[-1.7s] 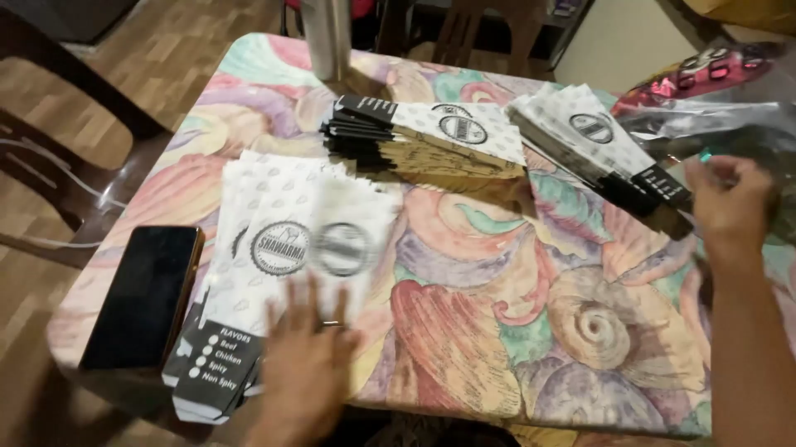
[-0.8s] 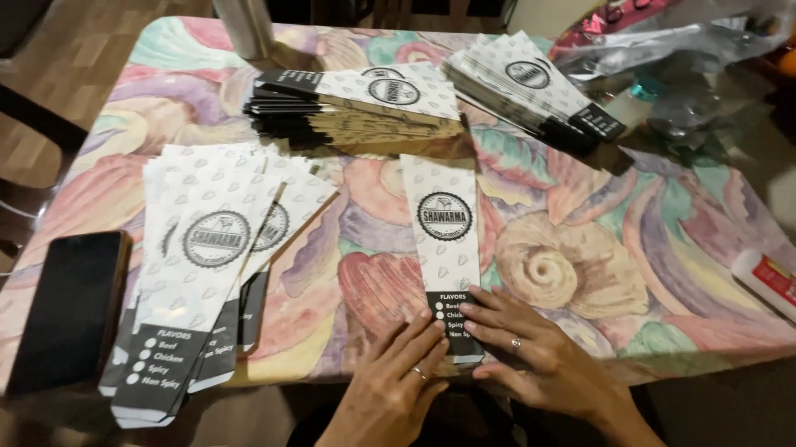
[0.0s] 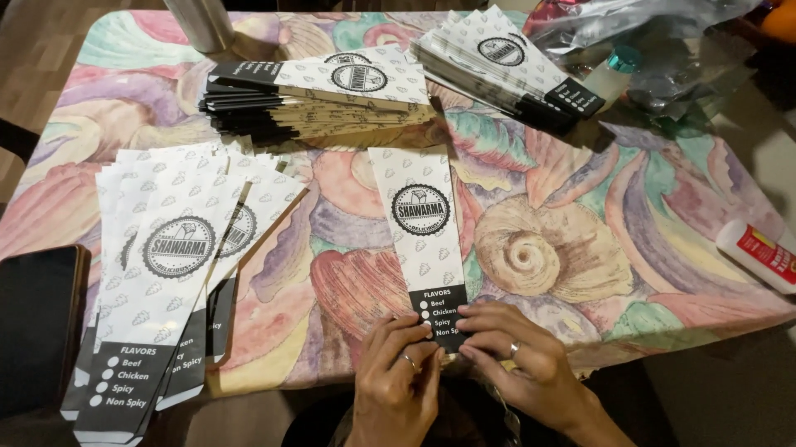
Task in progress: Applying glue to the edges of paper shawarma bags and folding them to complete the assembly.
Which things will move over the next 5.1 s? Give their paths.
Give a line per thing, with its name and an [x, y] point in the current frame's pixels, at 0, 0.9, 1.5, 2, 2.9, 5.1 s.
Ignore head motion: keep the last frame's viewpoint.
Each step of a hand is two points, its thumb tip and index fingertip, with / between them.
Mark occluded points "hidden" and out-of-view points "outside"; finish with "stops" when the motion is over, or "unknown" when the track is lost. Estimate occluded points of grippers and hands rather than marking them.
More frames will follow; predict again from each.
white and black shawarma paper bag: [425, 245] [487, 254] [612, 227] [650, 227] stops
white and black shawarma paper bag: [162, 286] [160, 283] [451, 245] [465, 251] [463, 244] [606, 225]
white and black shawarma paper bag: hidden hidden [153, 293] [153, 293] [153, 293] [357, 270]
left hand: [442, 346]/[436, 348] [206, 361]/[188, 327] [512, 320]/[449, 265] [454, 364]/[452, 344] [472, 340]/[469, 336] [366, 336]/[372, 304]
right hand: [460, 352]/[465, 347] [494, 347]/[489, 317] [634, 298]/[619, 276] [462, 379]/[464, 351] [476, 343]/[482, 335] [578, 315]/[566, 286]

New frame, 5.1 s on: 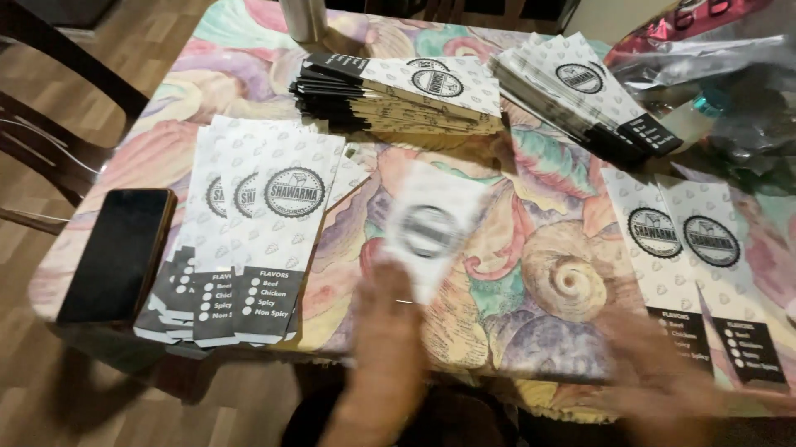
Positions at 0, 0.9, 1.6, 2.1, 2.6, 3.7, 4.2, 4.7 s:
white and black shawarma paper bag: [410, 263] [506, 257] [507, 254] [505, 253] [617, 265] stops
white and black shawarma paper bag: [285, 231] [285, 231] [285, 231] hidden hidden [437, 249] [497, 257] [518, 254]
white and black shawarma paper bag: hidden hidden hidden hidden hidden [387, 248] [401, 248] [417, 241]
white and black shawarma paper bag: hidden hidden hidden hidden hidden [324, 244] [341, 241] [339, 235]
left hand: [402, 329]/[414, 301] [502, 370]/[497, 348] [509, 352]/[501, 346] [482, 355]/[496, 321] [611, 365]/[619, 332] [411, 328]/[411, 262] [421, 331]/[419, 268] [528, 376]/[524, 358]
right hand: [621, 356]/[613, 324] [504, 383]/[514, 361] [516, 358]/[524, 356] [572, 356]/[556, 342] [678, 366]/[691, 343] [597, 390]/[574, 330] [510, 374]/[507, 329] [534, 381]/[538, 359]

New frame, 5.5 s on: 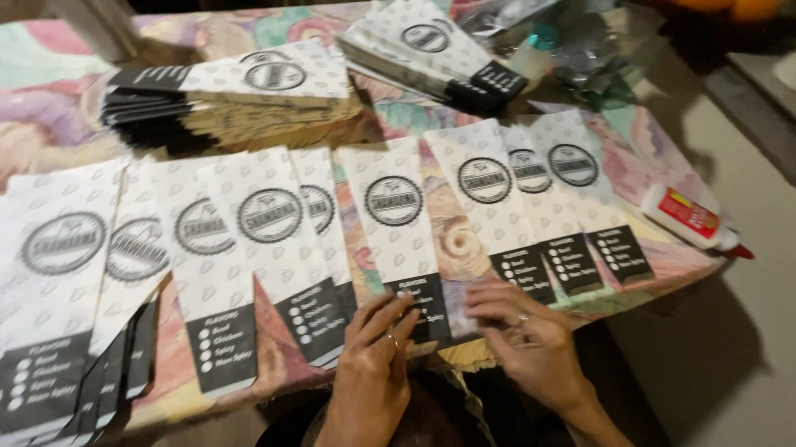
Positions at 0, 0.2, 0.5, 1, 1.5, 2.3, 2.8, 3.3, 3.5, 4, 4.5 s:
white and black shawarma paper bag: [402, 237] [415, 233] [455, 223] stops
white and black shawarma paper bag: [320, 247] [320, 247] [320, 247] [319, 252] [339, 250] [358, 248] [392, 240] [401, 235] stops
white and black shawarma paper bag: [284, 252] [284, 252] [284, 252] [282, 256] [239, 267] [239, 267] [239, 267] [239, 267] [254, 264] [333, 253] [347, 249]
left hand: [403, 337]/[421, 318] [421, 337]/[438, 306] [460, 334]/[478, 298] [328, 347]/[332, 326] [338, 367]/[343, 336] [371, 347]/[373, 345] [407, 342]/[417, 319] [352, 350]/[359, 313] [314, 376]/[316, 321] [385, 360]/[363, 336] [379, 358]/[368, 342]
right hand: [476, 318]/[468, 315] [531, 301]/[528, 283] [527, 308]/[526, 284] [414, 363]/[403, 326] [386, 377]/[373, 334] [395, 348]/[397, 347] [481, 327]/[479, 303] [484, 330]/[481, 306] [455, 339]/[451, 315] [414, 354]/[409, 322] [402, 362]/[397, 330]

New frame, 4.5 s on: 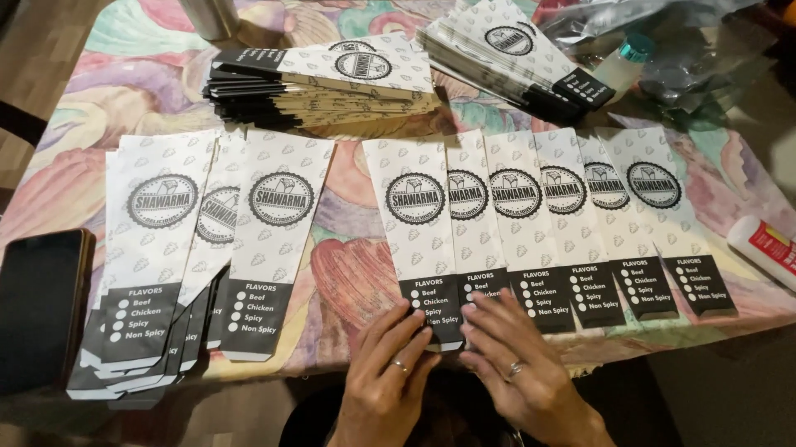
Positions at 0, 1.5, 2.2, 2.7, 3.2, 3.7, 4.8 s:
white and black shawarma paper bag: [272, 240] [272, 240] [356, 250] [361, 248] [361, 247] [361, 250] [369, 249]
white and black shawarma paper bag: [154, 241] [154, 241] [154, 241] [154, 241] [154, 241] [154, 241] [306, 259]
left hand: [441, 352]/[432, 335] [390, 320]/[355, 286] [358, 353]/[378, 287] [383, 343]/[378, 315] [380, 359]/[373, 343] [355, 344]/[365, 339] [349, 347]/[344, 281]
right hand: [459, 360]/[462, 328] [458, 364]/[441, 322] [468, 355]/[439, 324] [434, 362]/[421, 334] [388, 365]/[387, 351] [395, 349]/[394, 343] [383, 354]/[382, 332]

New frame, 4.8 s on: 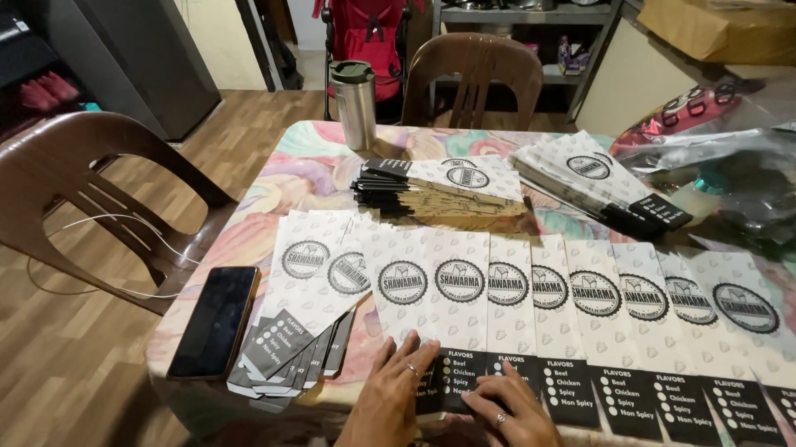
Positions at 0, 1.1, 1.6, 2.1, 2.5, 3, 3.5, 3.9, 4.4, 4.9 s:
white and black shawarma paper bag: [405, 318] [392, 313] [385, 307] [381, 305] [381, 309] [376, 316] stops
white and black shawarma paper bag: [326, 296] [326, 296] [326, 296] [326, 296] [326, 296] [323, 302] [346, 314] [360, 316] [360, 311] [351, 310]
left hand: [426, 408]/[434, 343] [404, 423]/[402, 412] [399, 409]/[398, 403] [405, 398]/[395, 400] [380, 401]/[399, 390] [311, 356]/[288, 321] [375, 358]/[348, 362] [358, 383]/[366, 351] [380, 367]/[377, 344] [336, 408]/[337, 395]
right hand: [463, 417]/[463, 396] [435, 425]/[436, 404] [414, 419]/[414, 406] [417, 404]/[421, 403] [419, 405]/[421, 399] [420, 416]/[415, 394] [417, 412]/[413, 397] [422, 423]/[403, 385] [425, 425]/[407, 387] [356, 419]/[358, 401]

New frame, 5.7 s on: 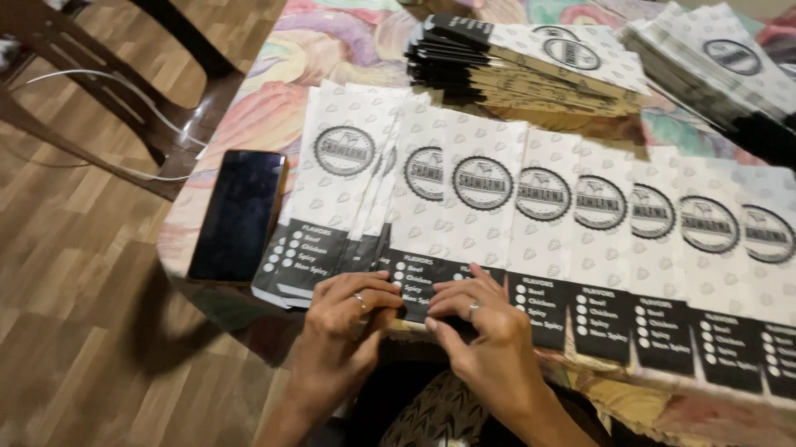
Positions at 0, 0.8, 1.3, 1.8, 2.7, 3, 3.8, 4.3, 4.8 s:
white and black shawarma paper bag: [420, 220] [455, 214] hidden hidden hidden hidden hidden hidden hidden
right hand: [425, 323]/[428, 320] [610, 325]/[614, 305] outside outside outside outside outside outside outside

